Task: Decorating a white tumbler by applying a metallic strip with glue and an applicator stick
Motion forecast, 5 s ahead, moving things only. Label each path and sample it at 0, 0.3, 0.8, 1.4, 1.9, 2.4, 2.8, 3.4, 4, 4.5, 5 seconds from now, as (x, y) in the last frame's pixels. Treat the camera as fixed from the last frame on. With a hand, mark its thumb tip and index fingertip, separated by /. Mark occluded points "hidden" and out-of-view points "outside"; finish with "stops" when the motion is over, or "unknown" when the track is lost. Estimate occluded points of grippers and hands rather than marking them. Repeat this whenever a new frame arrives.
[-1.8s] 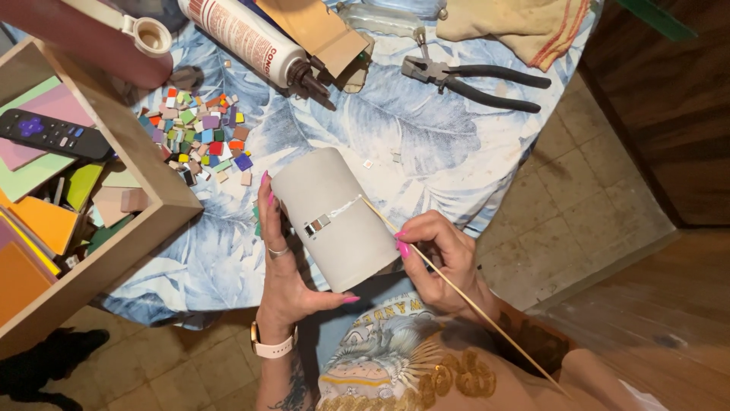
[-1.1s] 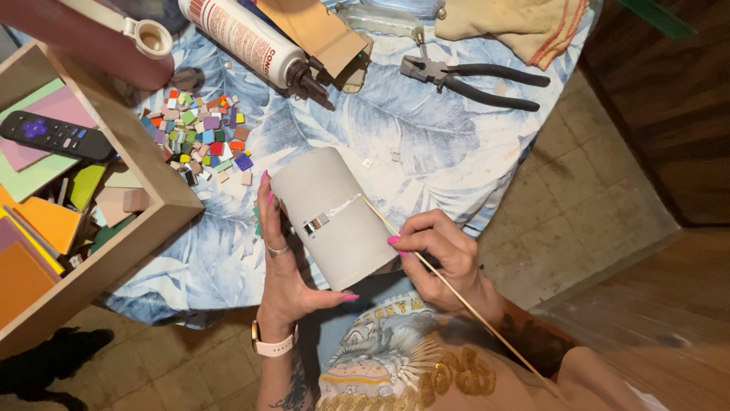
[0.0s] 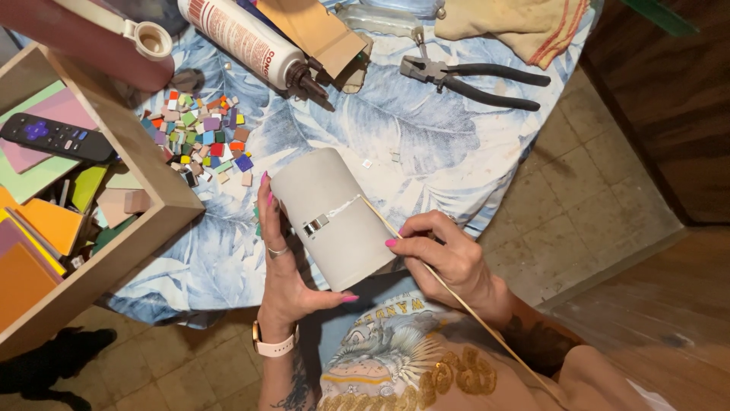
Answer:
white tumbler: (334, 218) (334, 219) (326, 229) (326, 223) (321, 217) (309, 213) (303, 220) (288, 232) (293, 234) (286, 234) (284, 236)
long wooden applicator stick: (454, 295) (465, 293) (622, 88) (651, 55) (434, 53) (416, 62) stops
small square mirror tile: (395, 158) (395, 158) (395, 158) (395, 158) (395, 158) (395, 158) (390, 154) (366, 197) (339, 219) stops
left hand: (356, 301)/(269, 196) (356, 302)/(269, 198) (354, 311)/(263, 205) (352, 304)/(265, 201) (349, 297)/(260, 193) (342, 294)/(251, 190) (342, 295)/(247, 197) (326, 305)/(238, 207) (338, 302)/(241, 211) (323, 306)/(239, 211) (323, 310)/(235, 212)
right hand: (408, 240)/(393, 241) (414, 232)/(401, 235) (541, 43)/(542, 46) (580, 32)/(561, 60) (419, 131)/(467, 136) (383, 165)/(393, 148) (375, 160)/(387, 150) (350, 208)/(343, 193) (314, 233)/(305, 215) (325, 226)/(314, 209) (318, 226)/(312, 213)

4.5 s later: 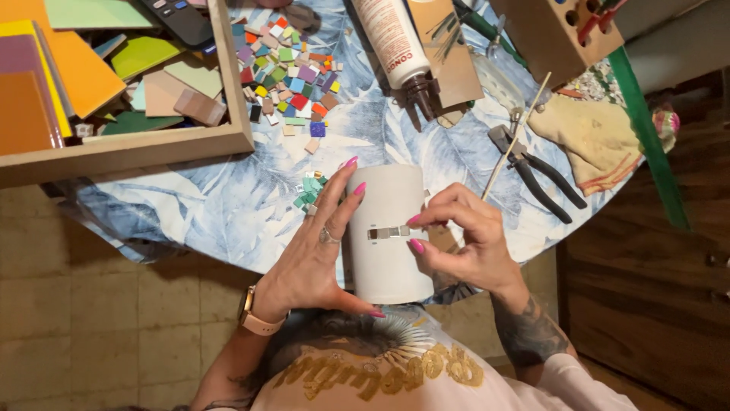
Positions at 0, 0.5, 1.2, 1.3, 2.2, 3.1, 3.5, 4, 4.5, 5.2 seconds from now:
white tumbler: (390, 233) (390, 234) (387, 232) (388, 232) (387, 232) (386, 240) (388, 252) (387, 236) (390, 232) (394, 232)
small square mirror tile: (404, 231) (402, 230) (401, 229) (400, 229) (400, 229) (399, 236) (403, 248) (402, 231) stops
left hand: (383, 314)/(365, 189) (382, 318)/(364, 190) (381, 316)/(360, 188) (381, 315)/(361, 189) (380, 315)/(361, 191) (383, 323)/(355, 205) (383, 329)/(353, 226) (389, 317)/(359, 198) (387, 315)/(359, 190) (390, 313)/(363, 191)
right hand: (411, 239)/(414, 220) (405, 235)/(410, 223) (403, 234)/(409, 220) (403, 234)/(410, 220) (403, 233)/(408, 221) (463, 233)/(461, 220) (441, 272)/(427, 261) (436, 246)/(421, 238) (460, 194)/(458, 183) (426, 198)/(434, 195)

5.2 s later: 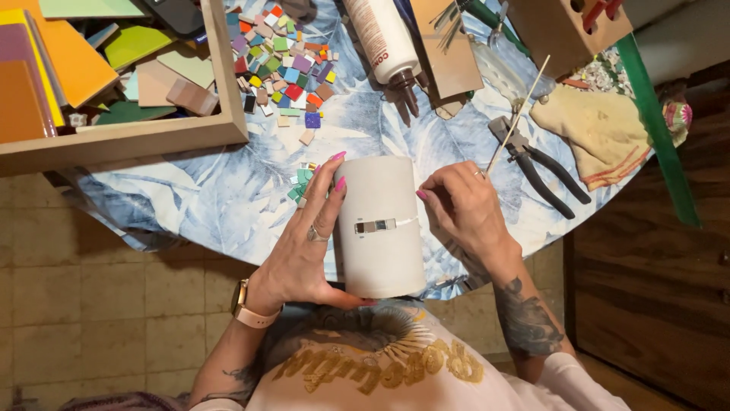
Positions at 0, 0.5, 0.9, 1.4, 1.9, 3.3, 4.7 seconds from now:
white tumbler: (381, 226) (376, 225) (370, 227) (368, 225) (367, 229) stops
small square mirror tile: (390, 224) (380, 224) (376, 225) (374, 224) stops
small square mirror tile: (419, 188) (421, 219) (400, 226) (383, 221) (384, 225) (378, 228) (376, 229)
left hand: (377, 307)/(347, 184) (370, 307)/(338, 182) (366, 310)/(336, 183) (366, 303)/(331, 181) (366, 309)/(332, 185) (366, 307)/(328, 189) (367, 308)/(327, 190)
right hand: (421, 191)/(429, 188) (429, 223)/(441, 206) (402, 232)/(403, 218) (390, 238)/(393, 208) (402, 230)/(397, 222) (388, 227)/(394, 218) (395, 230)/(392, 225)

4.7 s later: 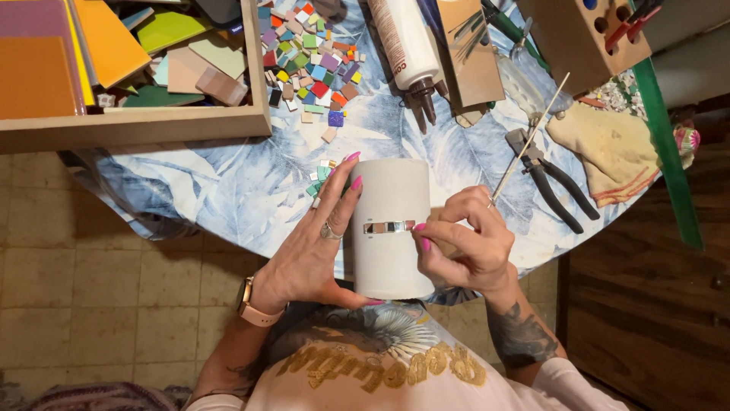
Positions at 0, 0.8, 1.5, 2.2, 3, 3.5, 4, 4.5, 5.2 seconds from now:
white tumbler: (392, 228) (393, 229) (391, 233) (392, 233) (392, 233) (396, 231) (400, 225) (403, 234) (432, 283)
long wooden applicator stick: (528, 140) (528, 140) (503, 122) (577, 238) (557, 167) (464, 144) (440, 182) stops
small square mirror tile: (399, 226) (400, 227) (400, 229) (400, 230) (400, 231) (404, 229) (406, 223) (412, 235) (448, 285)
small square mirror tile: (409, 225) (410, 226) (410, 228) (411, 229) (410, 229) (414, 228) (417, 222) (423, 233) (458, 284)
left hand: (387, 305)/(363, 183) (386, 308)/(363, 185) (386, 311)/(362, 187) (386, 312)/(361, 187) (385, 313)/(362, 188) (387, 312)/(366, 184) (391, 306)/(370, 176) (389, 311)/(371, 197) (417, 343)/(421, 265)
right hand: (420, 229)/(418, 223) (418, 231)/(417, 224) (501, 179)/(498, 194) (491, 237)/(479, 229) (503, 180)/(476, 183) (489, 190)/(487, 200) (445, 282)/(427, 215) (450, 259)/(461, 227) (449, 281)/(460, 261)

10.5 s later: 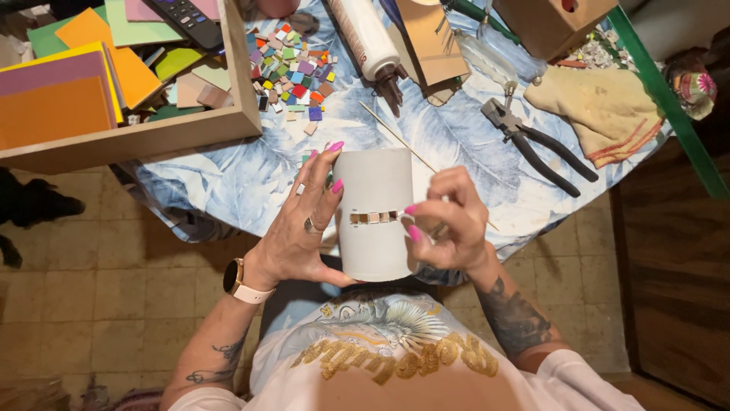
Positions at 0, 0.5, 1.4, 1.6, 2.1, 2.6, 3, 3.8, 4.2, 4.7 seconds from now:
white tumbler: (375, 215) (375, 215) (375, 215) (375, 215) (376, 215) (371, 212) (373, 221) (380, 223) (402, 215) (387, 228)
small square mirror tile: (383, 217) (383, 217) (383, 216) (383, 216) (384, 217) (383, 211) (390, 221) (402, 229) (424, 223) (398, 234)
small square mirror tile: (392, 215) (392, 215) (392, 214) (392, 213) (394, 216) (392, 210) (399, 219) (410, 229) (431, 226) (407, 237)
left hand: (369, 281)/(345, 192) (368, 282)/(346, 191) (369, 281)/(345, 191) (367, 285)/(346, 190) (370, 282)/(347, 193) (372, 284)/(339, 184) (377, 289)/(353, 196) (360, 301)/(302, 198) (388, 299)/(356, 212) (377, 298)/(344, 216)
right hand: (412, 225)/(413, 211) (410, 223)/(399, 217) (412, 218)/(401, 215) (413, 217)/(400, 214) (429, 223)/(421, 215) (425, 232)/(441, 189) (431, 245)/(446, 192) (423, 160)/(419, 181) (457, 162)/(452, 180) (426, 171)/(428, 195)

